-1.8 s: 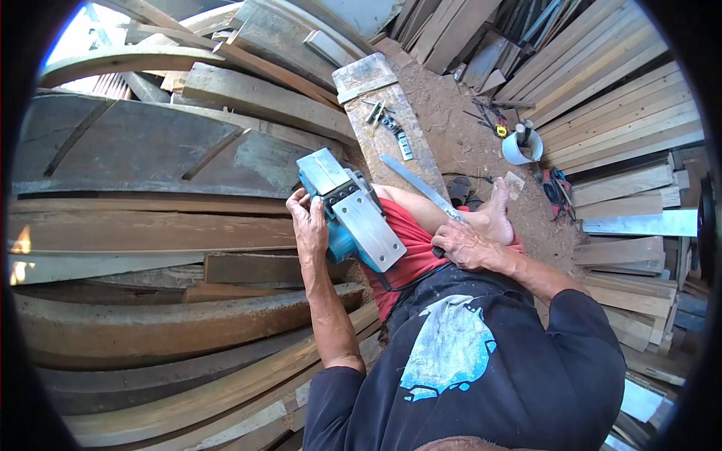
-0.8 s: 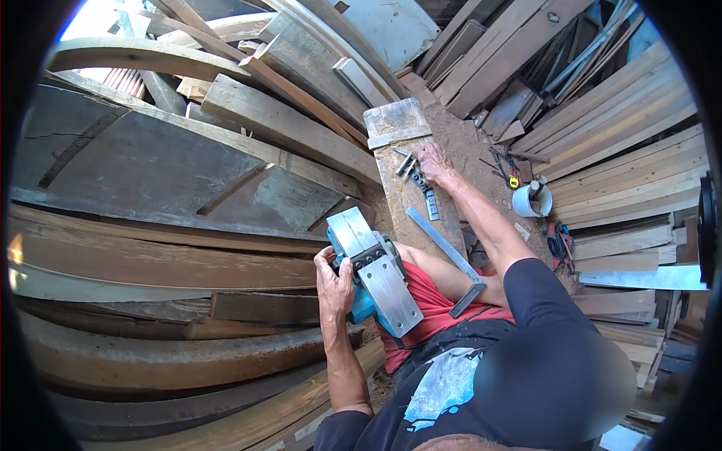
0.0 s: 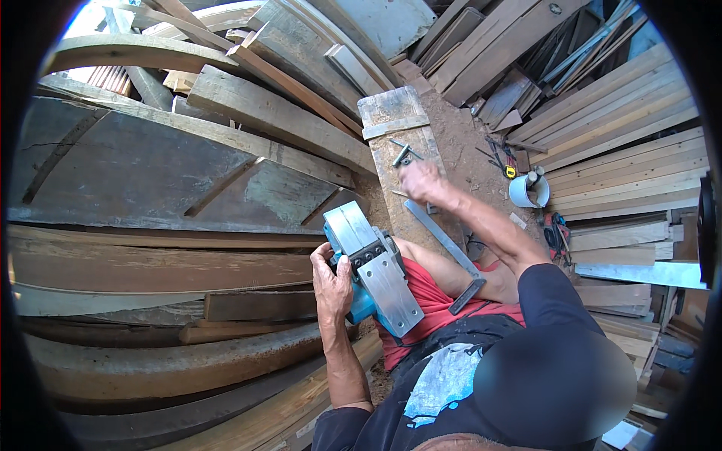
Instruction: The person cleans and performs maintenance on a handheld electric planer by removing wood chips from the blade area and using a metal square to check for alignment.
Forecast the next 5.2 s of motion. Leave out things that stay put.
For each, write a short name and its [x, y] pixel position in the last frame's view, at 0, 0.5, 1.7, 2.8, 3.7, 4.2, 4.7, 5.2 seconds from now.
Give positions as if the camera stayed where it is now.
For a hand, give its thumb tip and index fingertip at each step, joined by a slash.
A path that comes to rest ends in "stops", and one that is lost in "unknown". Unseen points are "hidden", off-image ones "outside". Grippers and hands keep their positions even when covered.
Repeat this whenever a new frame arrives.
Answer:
T-handle socket wrench: [403, 153] [403, 153] [406, 157] [433, 231] [388, 254] [382, 252] stops
small thin metal pick: [400, 194] hidden [399, 111] stops
left hand: [344, 255]/[328, 245] [346, 256]/[331, 244] [358, 260]/[337, 248] [348, 250]/[325, 237] [331, 265]/[329, 247] [343, 254]/[322, 241] stops
right hand: [407, 182]/[410, 185] [407, 183]/[407, 181] [411, 155]/[411, 148] [430, 214]/[426, 213] [401, 258]/[388, 233] [396, 260]/[379, 236] [392, 255]/[376, 231] [394, 254]/[379, 233]

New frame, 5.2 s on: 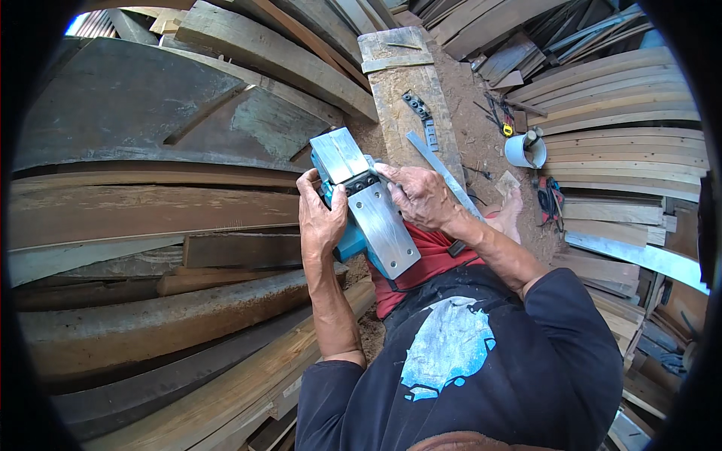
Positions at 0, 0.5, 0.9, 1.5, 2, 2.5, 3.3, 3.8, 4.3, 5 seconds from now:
T-handle socket wrench: [382, 177] [385, 177] [372, 179] [361, 184] [361, 183] [381, 173] [386, 176] [382, 178] [371, 184] [367, 189]
left hand: [339, 186]/[315, 172] [337, 185]/[316, 172] [326, 188]/[313, 171] [320, 199]/[330, 187] [320, 198]/[331, 186] [333, 187]/[316, 173] [340, 185]/[317, 174] [343, 185]/[317, 172] [339, 185]/[319, 173] [330, 186]/[320, 171]
right hand: [393, 186]/[378, 162] [394, 185]/[380, 160] [385, 192]/[369, 166] [378, 201]/[357, 172] [378, 200]/[356, 173] [394, 184]/[380, 161] [400, 186]/[389, 172] [388, 184]/[382, 173] [385, 190]/[373, 179] [371, 191]/[371, 182]

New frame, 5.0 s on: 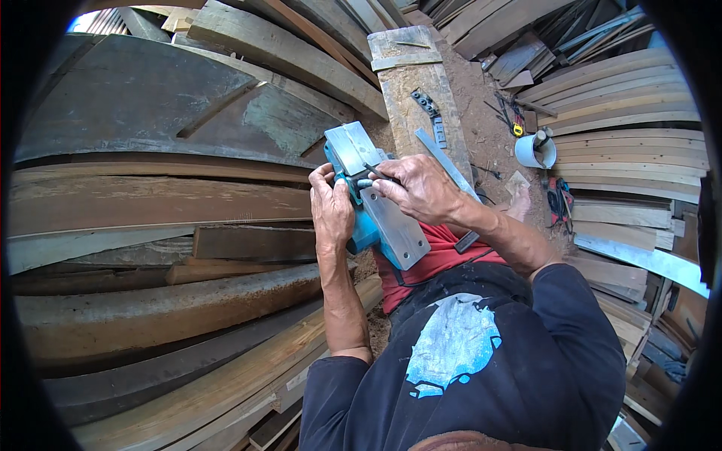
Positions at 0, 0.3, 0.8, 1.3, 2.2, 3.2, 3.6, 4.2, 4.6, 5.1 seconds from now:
metal try square with black handle: [460, 182] [460, 182] [460, 182] [486, 202] [541, 208] [454, 188] [469, 216] [457, 234] [460, 235] [525, 218]
T-handle socket wrench: [372, 180] [413, 165] [432, 156] [439, 157] stops
left hand: [339, 181]/[329, 166] [335, 192]/[340, 172] [336, 193]/[345, 179] [329, 190]/[338, 175] [331, 191]/[340, 175] [336, 196]/[344, 179] [336, 196]/[345, 178] [335, 193]/[346, 177] [334, 196]/[346, 177] [320, 201]/[329, 178]
right hand: [379, 185]/[379, 177] [421, 165]/[412, 160] [435, 166]/[427, 159] [469, 239]/[462, 233] [521, 210]/[520, 204] [470, 186]/[464, 182] [478, 210]/[472, 204] [466, 229]/[460, 222] [466, 231]/[462, 224] [455, 191]/[459, 185]

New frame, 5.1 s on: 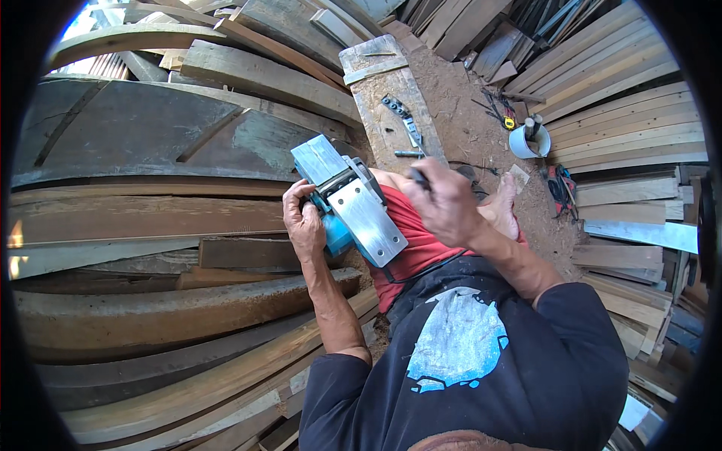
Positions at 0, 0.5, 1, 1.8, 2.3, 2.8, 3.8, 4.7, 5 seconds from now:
teal electric planer: [349, 202] [341, 207] [340, 209] [334, 214] [343, 205] [346, 202] stops
metal try square with black handle: [416, 174] [392, 145] [387, 134] [376, 110] [344, 150] [343, 185] [346, 198] [315, 236] [312, 237]
left hand: [304, 206]/[309, 185] [302, 206]/[298, 184] [302, 205]/[299, 185] [294, 212]/[294, 194] [303, 211]/[304, 187] [305, 210]/[312, 188] stops
right hand: [412, 179]/[418, 174] [334, 183]/[355, 166] [347, 163]/[364, 164] [451, 163]/[440, 149] [442, 202]/[436, 190] [433, 216]/[426, 206] [430, 216]/[425, 208] [411, 239]/[406, 229] [411, 240]/[407, 230]

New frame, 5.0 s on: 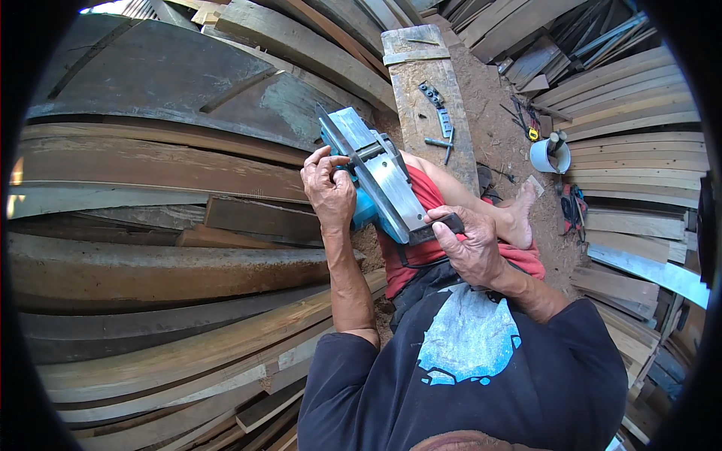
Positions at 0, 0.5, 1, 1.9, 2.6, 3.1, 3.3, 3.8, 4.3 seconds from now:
metal try square with black handle: [375, 192] [375, 193] [445, 147] [474, 160] stops
T-handle socket wrench: [442, 144] [442, 144] [442, 144] [437, 144] [450, 146] [388, 160] stops
left hand: [335, 173]/[343, 161] [332, 173]/[342, 158] [333, 168]/[326, 154] [354, 164]/[324, 148] [364, 162]/[337, 142] [358, 156]/[340, 142] [351, 156]/[341, 143] [350, 157]/[340, 145] [349, 171]/[350, 151]
right hand: [437, 226]/[433, 215] [436, 225]/[433, 214] [492, 165]/[487, 160] [445, 157]/[442, 154] [454, 138]/[455, 141] [401, 157]/[399, 154] [397, 157]/[396, 157] [389, 163]/[389, 163] [395, 157]/[396, 171]

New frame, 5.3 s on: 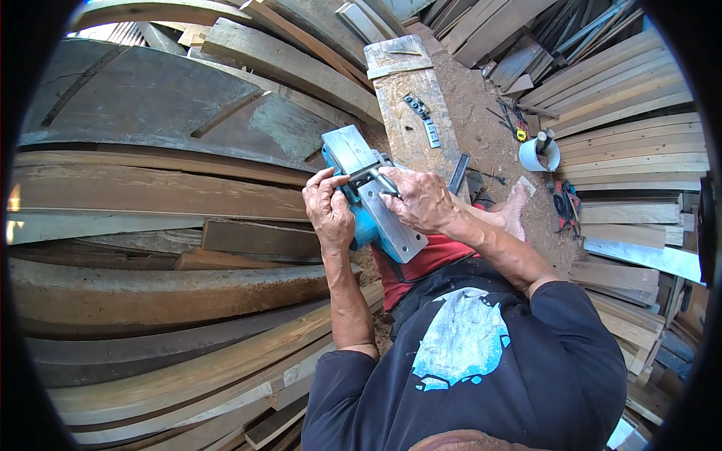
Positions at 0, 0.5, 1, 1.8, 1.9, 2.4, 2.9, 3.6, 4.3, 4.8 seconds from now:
T-handle socket wrench: [385, 182] [374, 177] [372, 176] [376, 177] [375, 178] [369, 180] [400, 164] [387, 169] [397, 167] [388, 169]
left hand: [336, 194]/[345, 178] [335, 194]/[344, 177] [335, 193]/[344, 177] [353, 182]/[326, 163] [351, 180]/[325, 162] [350, 179]/[327, 163] [353, 180]/[327, 163] [354, 181]/[328, 163] [337, 187]/[318, 164] [330, 197]/[338, 181]
right hand: [389, 192]/[383, 171] [384, 194]/[372, 165] [381, 191]/[368, 164] [394, 188]/[382, 172] [391, 189]/[380, 176] [382, 188]/[377, 180] [403, 165]/[406, 166] [394, 168]/[398, 166] [404, 177]/[395, 160] [402, 181]/[389, 160]

